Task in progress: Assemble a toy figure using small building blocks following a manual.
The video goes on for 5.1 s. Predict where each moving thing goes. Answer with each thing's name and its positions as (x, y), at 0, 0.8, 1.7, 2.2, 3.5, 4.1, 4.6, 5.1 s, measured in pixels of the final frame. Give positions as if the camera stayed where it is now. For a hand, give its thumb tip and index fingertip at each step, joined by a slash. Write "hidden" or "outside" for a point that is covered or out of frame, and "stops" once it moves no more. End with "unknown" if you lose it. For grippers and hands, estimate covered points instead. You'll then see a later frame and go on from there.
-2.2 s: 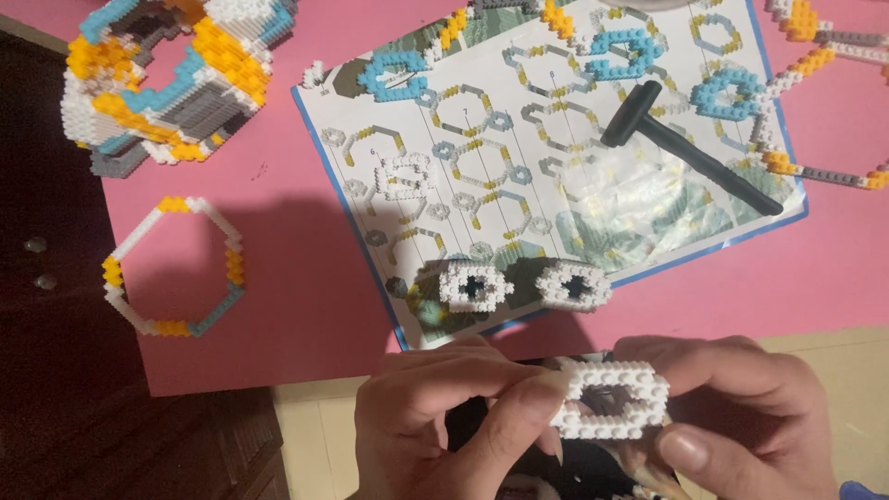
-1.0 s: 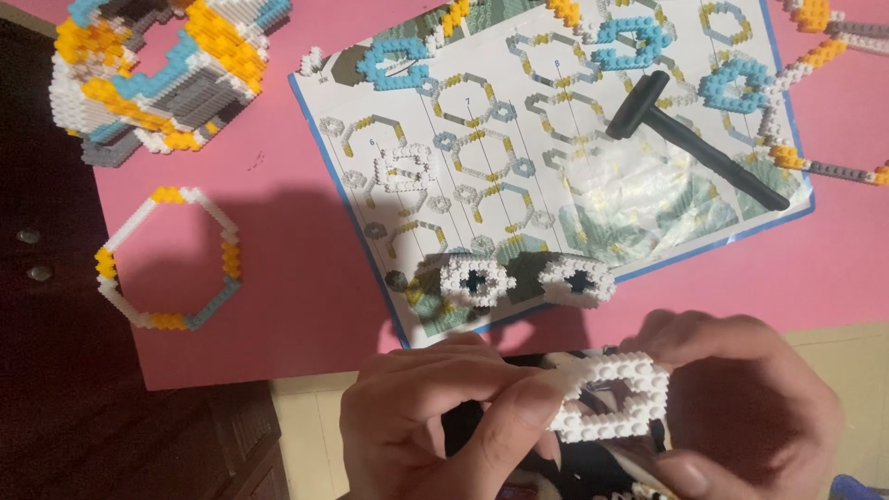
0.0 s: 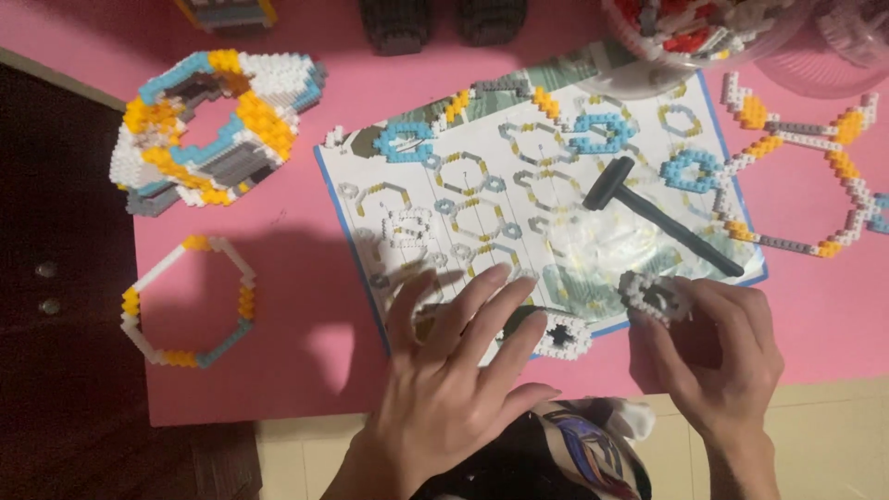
small white block ring: (653, 297) (645, 314) (607, 428) (642, 454) (590, 413) (590, 409) (597, 414) (617, 422)
white and teal block tube: (558, 335) (558, 335) (569, 356) (596, 402) (587, 394) (584, 392) (590, 389) (596, 358)
left hand: (556, 390)/(540, 317) (545, 458)/(540, 426) (565, 416)/(533, 338) (571, 424)/(551, 383) (575, 432)/(561, 380) (573, 427)/(560, 374) (579, 433)/(568, 377) (600, 436)/(591, 366)
right hand: (647, 322)/(681, 285) (640, 344)/(672, 299) (605, 453)/(601, 421) (682, 448)/(629, 445) (575, 455)/(596, 394) (575, 439)/(587, 379) (577, 443)/(597, 388) (597, 447)/(623, 394)

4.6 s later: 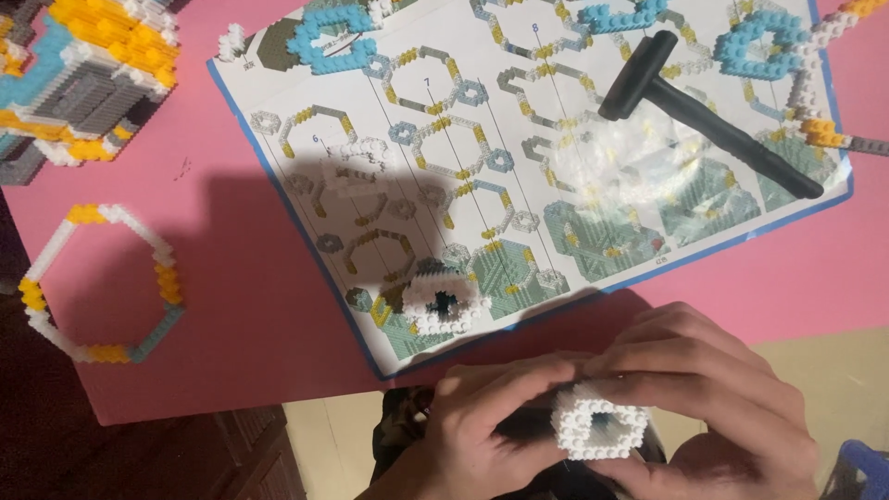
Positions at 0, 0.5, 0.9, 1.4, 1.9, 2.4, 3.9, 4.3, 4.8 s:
small white block ring: (600, 425) (626, 421) (610, 404) (604, 402) (599, 397) (581, 404) (587, 411) (681, 360) (637, 284)
white and teal block tube: (593, 400) (609, 396) (600, 384) (593, 381) (590, 376) (578, 383) (582, 385) (588, 411) (597, 439)
left hand: (577, 430)/(567, 368) (603, 484)/(597, 362) (586, 435)/(587, 354) (574, 426)/(588, 346) (569, 419)/(579, 342) (556, 423)/(566, 353) (568, 436)/(569, 348) (561, 470)/(570, 361) (580, 491)/(590, 389)
right hand: (573, 457)/(603, 393) (599, 447)/(636, 388) (590, 441)/(622, 376) (586, 444)/(618, 376) (585, 440)/(612, 373) (578, 451)/(605, 375) (576, 453)/(598, 383) (652, 403)/(699, 324) (663, 289)/(645, 289)

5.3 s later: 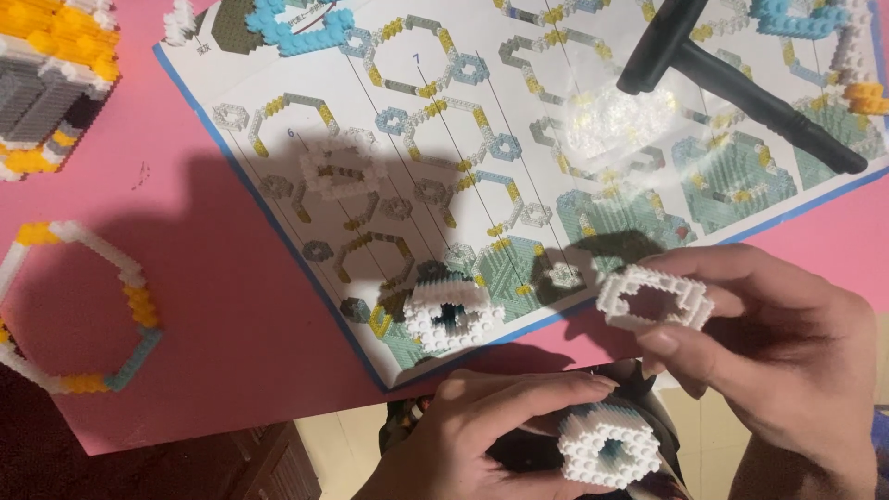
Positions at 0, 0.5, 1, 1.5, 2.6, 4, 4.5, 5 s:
small white block ring: (654, 300) (651, 299) (636, 301) (638, 282) hidden (583, 228) stops
white and teal block tube: (608, 443) (613, 440) (609, 439) (609, 438) (612, 464) (636, 468) (637, 496) (628, 483)
black toy hammer: (725, 82) (725, 82) (725, 82) (725, 82) hidden (760, 116) (671, 303) (678, 315)
left hand: (589, 498)/(602, 392) (588, 497)/(606, 389) (597, 494)/(602, 389) (594, 498)/(603, 388) (567, 483)/(603, 424) (596, 499)/(628, 411) outside/(624, 462) outside/(624, 448)
right hand: (657, 337)/(656, 271) (701, 299)/(678, 292) (706, 290)/(669, 286) (711, 281)/(666, 286) (534, 131)/(485, 75) (849, 200)/(851, 190) (734, 335)/(738, 329) (749, 340)/(745, 337)

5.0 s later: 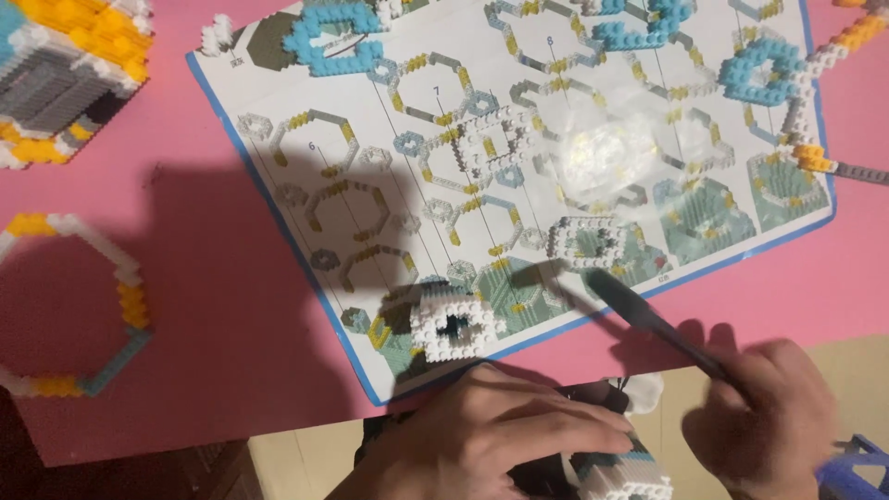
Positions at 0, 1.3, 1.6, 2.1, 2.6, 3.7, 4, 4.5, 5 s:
small white block ring: (585, 242) (585, 242) (585, 242) (585, 223) (610, 276) (628, 315) (614, 307) (608, 290) (606, 296)
white and teal block tube: (621, 476) (620, 479) (628, 479) (633, 475) (634, 474) (635, 467) stops
black toy hammer: (658, 328) (737, 262) (725, 142) (711, 136) stops
left hand: (586, 495)/(617, 443) outside/(610, 446) outside/(621, 446) (589, 488)/(624, 441) (588, 487)/(627, 437) (593, 478)/(624, 436) (594, 471)/(622, 436) (595, 475)/(623, 432) (600, 466)/(624, 434)
right hand: (722, 352)/(718, 350) (782, 311)/(769, 315) (776, 208)/(806, 182) (594, 242)/(598, 224) (670, 261)/(621, 259) (638, 334)/(627, 302) (628, 336)/(609, 289) (635, 298)/(612, 274) (639, 284)/(618, 297)

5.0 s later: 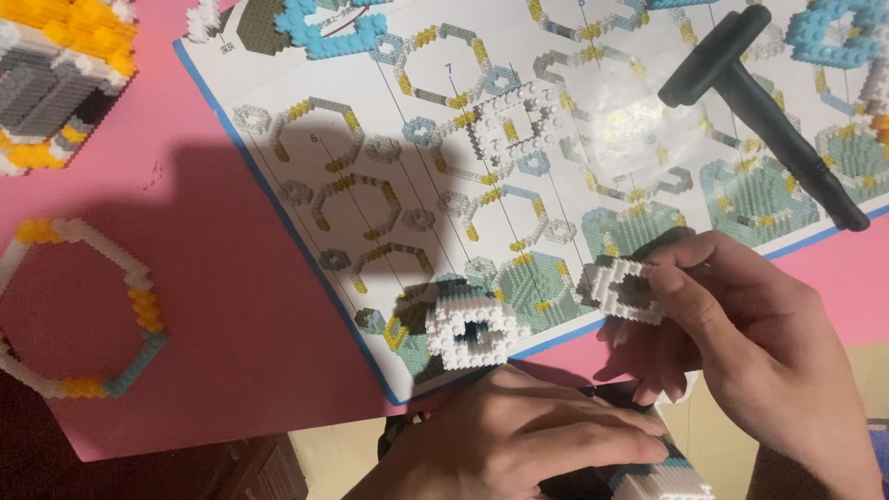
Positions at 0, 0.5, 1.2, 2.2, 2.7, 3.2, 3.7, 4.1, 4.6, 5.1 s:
small white block ring: (628, 290) (621, 296) (632, 294) (705, 286) (661, 283) (665, 300) (616, 258) (607, 269) (772, 325) (802, 426)
white and teal block tube: (661, 482) (655, 479) (662, 477) (665, 483) (660, 484) (667, 483) (662, 487) (655, 488) (644, 468) (648, 458)
left hand: (620, 480)/(649, 448) (621, 476)/(642, 449) (621, 475)/(648, 448) (621, 477)/(649, 447) (619, 486)/(650, 448) (621, 483)/(653, 446) (622, 482)/(647, 446) (621, 498)/(642, 443) outside/(631, 410) outside/(643, 407)
right hand: (666, 277)/(641, 290) (654, 289)/(638, 298) (640, 283)/(634, 291) (711, 303)/(712, 266) (696, 285)/(668, 254) (655, 320)/(660, 294) (597, 345)/(643, 274) (592, 312)/(635, 251) (747, 362)/(804, 287) (779, 469)/(812, 380)

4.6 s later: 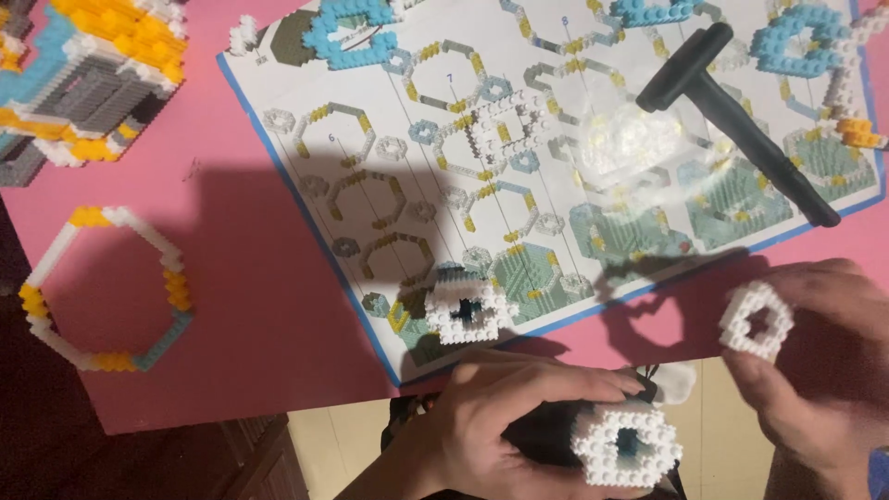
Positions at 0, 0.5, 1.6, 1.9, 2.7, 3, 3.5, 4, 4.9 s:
small white block ring: (757, 321) (787, 415) (703, 291) (671, 259) (662, 250) stops
white and teal block tube: (625, 443) (625, 428) (585, 439) (587, 440) (591, 437) (592, 433) (592, 434) (587, 434) (587, 425)
left hand: (624, 488)/(612, 389) (643, 480)/(622, 385) (563, 499)/(592, 412) (561, 493)/(595, 409) (550, 475)/(594, 394) (545, 475)/(593, 389) (568, 481)/(596, 399) (544, 478)/(585, 390) (577, 477)/(590, 387)
right hand: (735, 357)/(783, 282) (767, 458)/(792, 368) (692, 335)/(749, 277) (649, 303)/(711, 255) (697, 303)/(712, 280) (663, 303)/(699, 284) (665, 286)/(697, 282) (661, 286)/(692, 290) (660, 290)/(694, 278)

